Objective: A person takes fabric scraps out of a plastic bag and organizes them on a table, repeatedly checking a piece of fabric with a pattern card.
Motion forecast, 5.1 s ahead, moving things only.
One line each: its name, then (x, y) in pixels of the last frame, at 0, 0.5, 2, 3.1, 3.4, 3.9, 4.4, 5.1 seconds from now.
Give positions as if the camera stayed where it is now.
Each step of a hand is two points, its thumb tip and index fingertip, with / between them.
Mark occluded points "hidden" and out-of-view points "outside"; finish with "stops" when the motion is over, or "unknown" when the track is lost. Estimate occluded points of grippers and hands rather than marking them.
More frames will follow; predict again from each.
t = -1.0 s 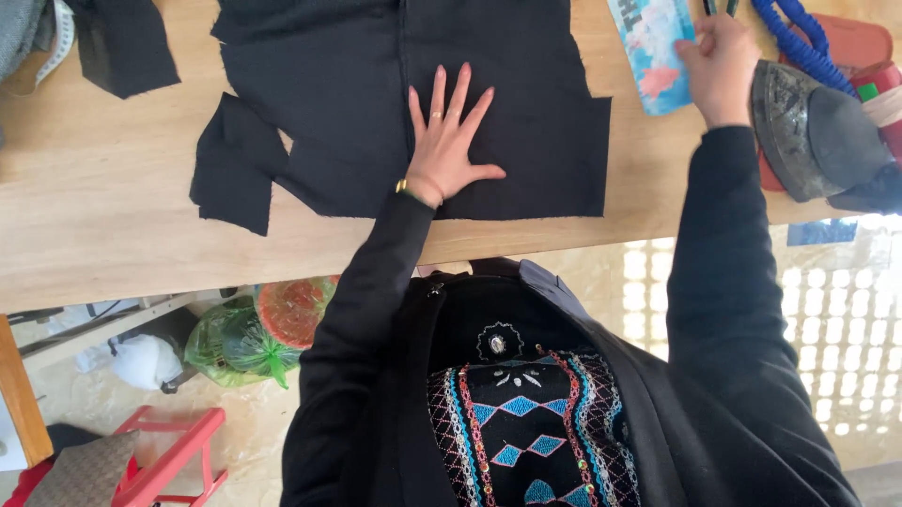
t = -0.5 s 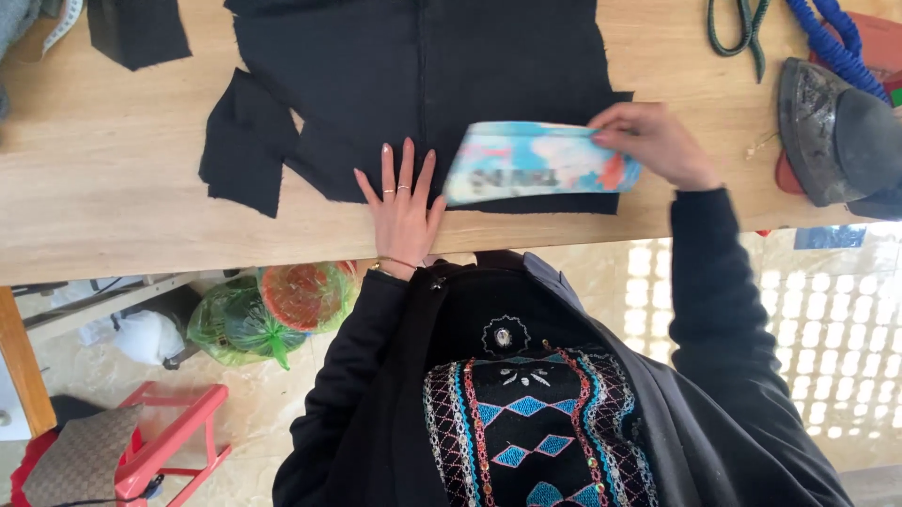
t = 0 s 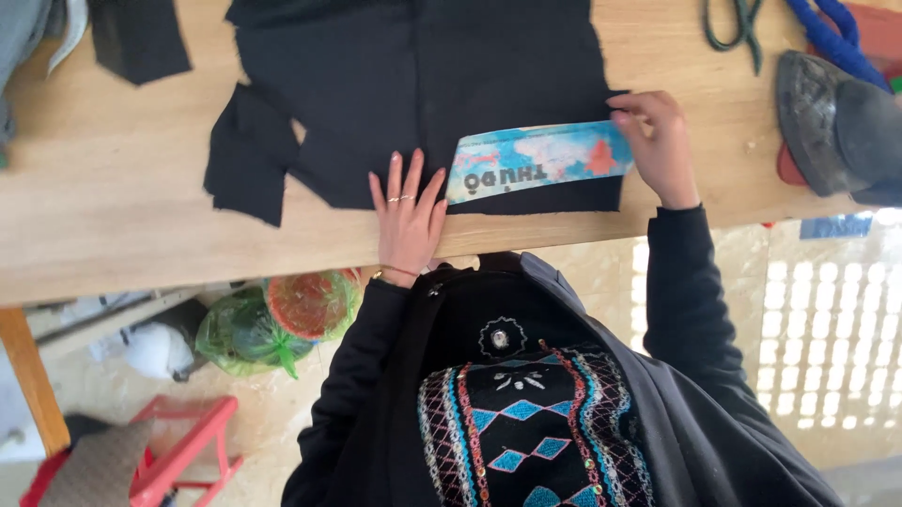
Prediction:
left hand: (445, 198)/(444, 169) (451, 192)/(446, 171) (420, 193)/(423, 179) (444, 200)/(443, 181) (443, 199)/(441, 180) (445, 201)/(447, 185) (443, 200)/(445, 183) (416, 204)/(438, 194)
right hand: (613, 117)/(609, 100) (626, 161)/(629, 162) (624, 163)/(632, 168) (620, 173)/(626, 177) (617, 168)/(629, 169) (628, 137)/(625, 140) stops

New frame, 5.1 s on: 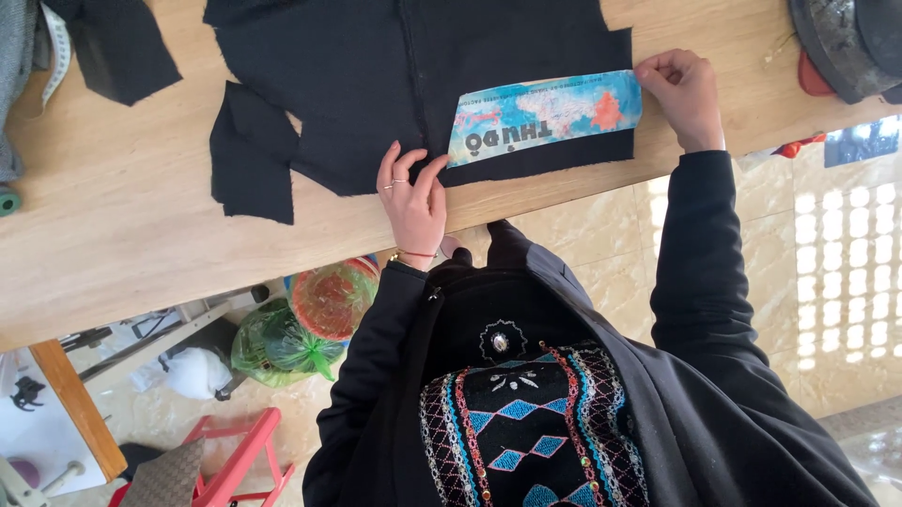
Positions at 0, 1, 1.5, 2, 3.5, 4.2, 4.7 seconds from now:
left hand: (424, 173)/(446, 158) (439, 170)/(455, 168) (440, 170)/(454, 168) (444, 171)/(456, 167) (460, 161)/(460, 151) (428, 162)/(440, 146) (402, 107)/(358, 75)
right hand: (642, 69)/(637, 71) (643, 83)/(647, 78) (639, 82)/(648, 72) (644, 78)/(647, 72) (642, 115)/(650, 114) (636, 119)/(650, 113) (648, 77)/(649, 45)

